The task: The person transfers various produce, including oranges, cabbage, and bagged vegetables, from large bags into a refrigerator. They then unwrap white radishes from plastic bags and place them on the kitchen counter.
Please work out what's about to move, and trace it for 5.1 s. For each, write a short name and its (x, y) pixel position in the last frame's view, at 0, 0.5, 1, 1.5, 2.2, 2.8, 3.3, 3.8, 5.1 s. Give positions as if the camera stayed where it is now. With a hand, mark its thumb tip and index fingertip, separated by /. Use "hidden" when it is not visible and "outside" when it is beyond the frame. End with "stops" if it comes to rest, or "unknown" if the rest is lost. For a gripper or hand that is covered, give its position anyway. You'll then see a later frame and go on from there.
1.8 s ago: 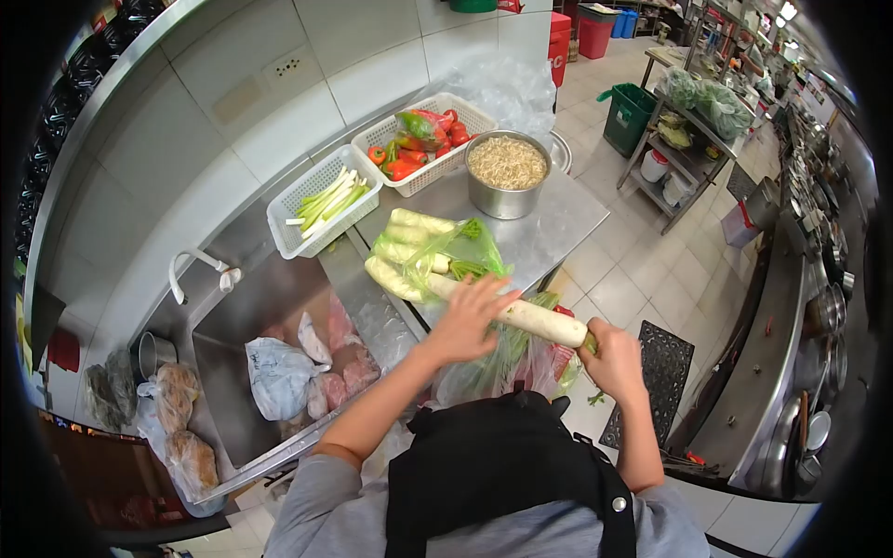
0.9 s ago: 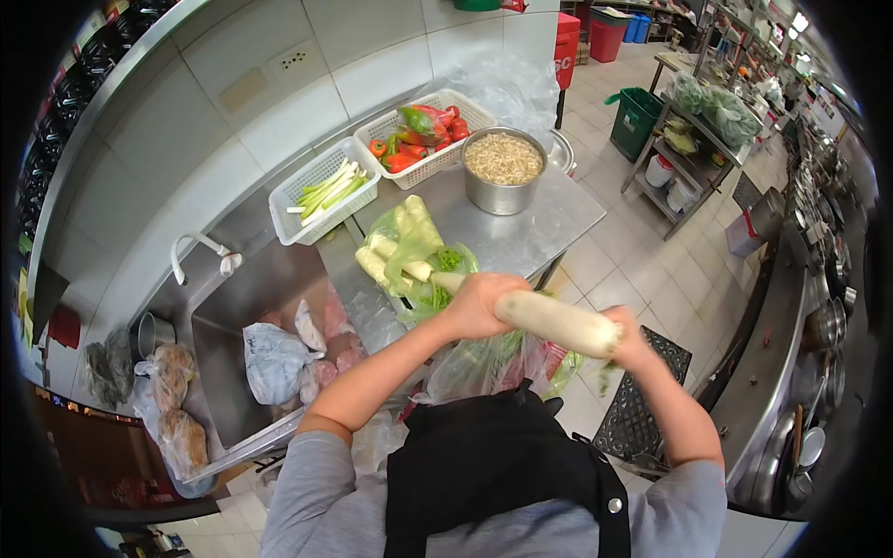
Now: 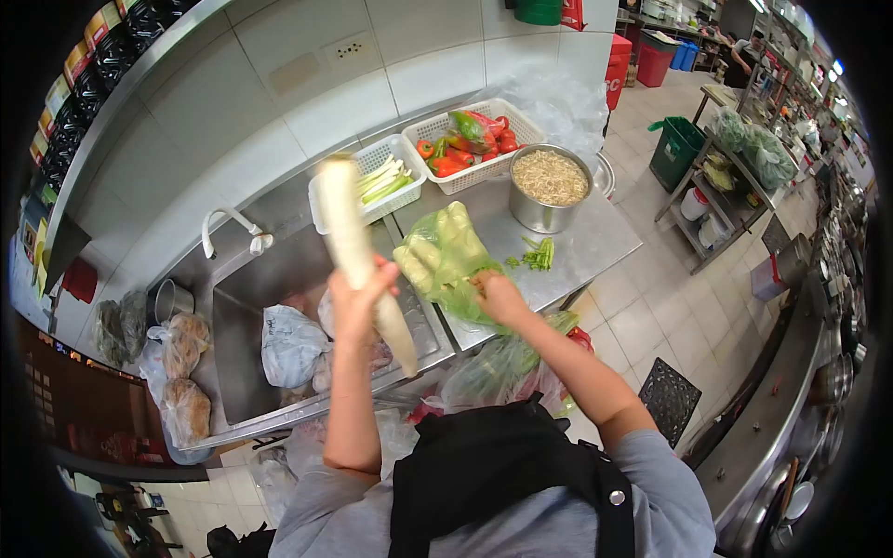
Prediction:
long white radish: (363, 272) (433, 292) (434, 251) (439, 245) (445, 266) stops
white radish with dark blemishes: (455, 269) (455, 269) (475, 276) (483, 283) (534, 262) (512, 291) (523, 321) (514, 346) (467, 348)
bunch of green radish stalks: hidden hidden (528, 279) (517, 302) (604, 287) (582, 296) (595, 261) (585, 248) (567, 210)
left hand: (392, 268)/(381, 263) (456, 287)/(437, 272) (445, 260)/(429, 250) (448, 257)/(430, 247) (486, 249)/(471, 223) (514, 299)/(514, 254) (536, 323)/(526, 297) (547, 339)/(540, 337) (491, 356)/(484, 348)
right hand: (473, 300)/(476, 282) (491, 285)/(506, 274) (531, 286)/(528, 280) (512, 311)/(519, 297) (596, 292)/(601, 289) (573, 299)/(570, 300) (603, 278)/(545, 227) (559, 233)/(553, 228) (557, 206)/(561, 206)

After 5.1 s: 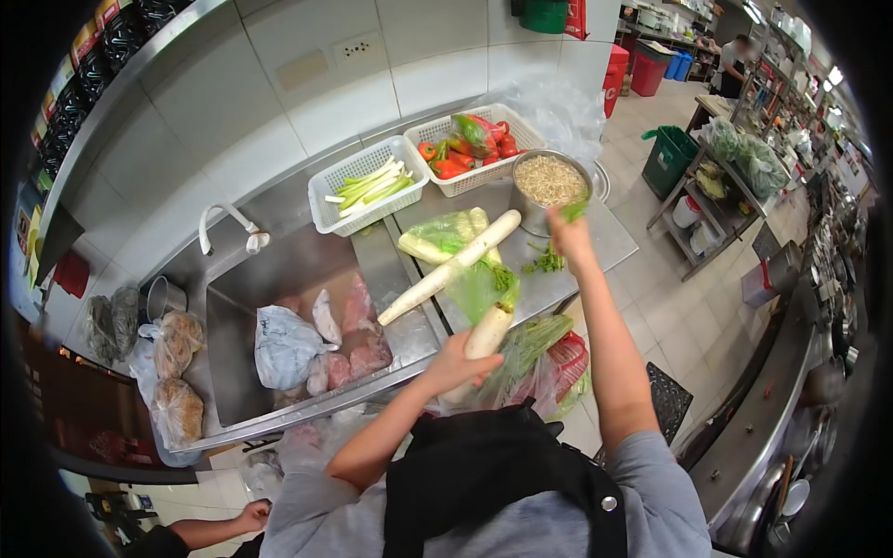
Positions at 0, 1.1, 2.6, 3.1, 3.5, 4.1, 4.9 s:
white radish with dark blemishes: (481, 345) (403, 333) (445, 262) stops
medium white radish: hidden (480, 233) (507, 228) (527, 219) (514, 236) (552, 234) (471, 323)
green plastic bag: (465, 262) (465, 262) (465, 262) (513, 246) (502, 258) (503, 254) (496, 252)
bunch of green radish stalks: (571, 213) (544, 258) stops
short green radish top: hidden hidden hidden (553, 225) (540, 223) (582, 192) hidden
left hand: (499, 355)/(490, 348) (410, 352)/(419, 334) (470, 285)/(469, 260) (502, 270)/(499, 252) (502, 251)/(489, 211) (559, 250)/(551, 228) (482, 306)/(478, 309)
right hand: (562, 210)/(565, 209) (498, 299)/(513, 281) (514, 262)/(525, 258) (539, 222)/(540, 234) (542, 233)/(537, 222) (583, 169)/(561, 154) (523, 221)/(534, 210)

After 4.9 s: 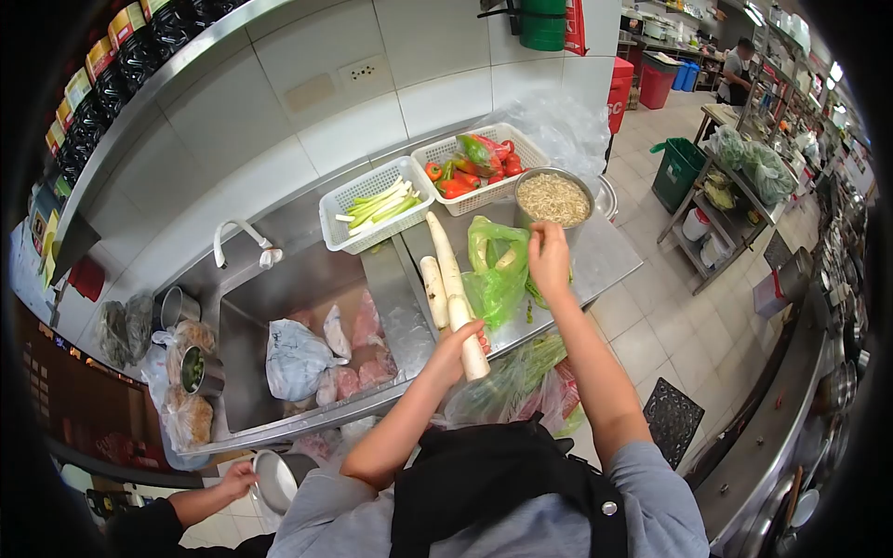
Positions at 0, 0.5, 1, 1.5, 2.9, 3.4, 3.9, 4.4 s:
medium white radish: (467, 338) (448, 267) hidden hidden (462, 248) stops
green plastic bag: (497, 269) (506, 276) (505, 282) (508, 276) (493, 277) (473, 283) (403, 301) (419, 307)
left hand: (480, 321)/(477, 324) (463, 269)/(435, 245) (476, 246)/(477, 230) (479, 240)/(476, 244) (482, 263)/(476, 254) (444, 238)/(454, 245) (361, 282)/(361, 281) (413, 306)/(401, 289)
right hand: (522, 239)/(533, 228) (514, 299)/(515, 293) (506, 286)/(507, 285) (485, 270)/(499, 260) (494, 304)/(498, 292) (499, 297)/(498, 270) (486, 278)/(508, 267) (531, 287)/(544, 266)

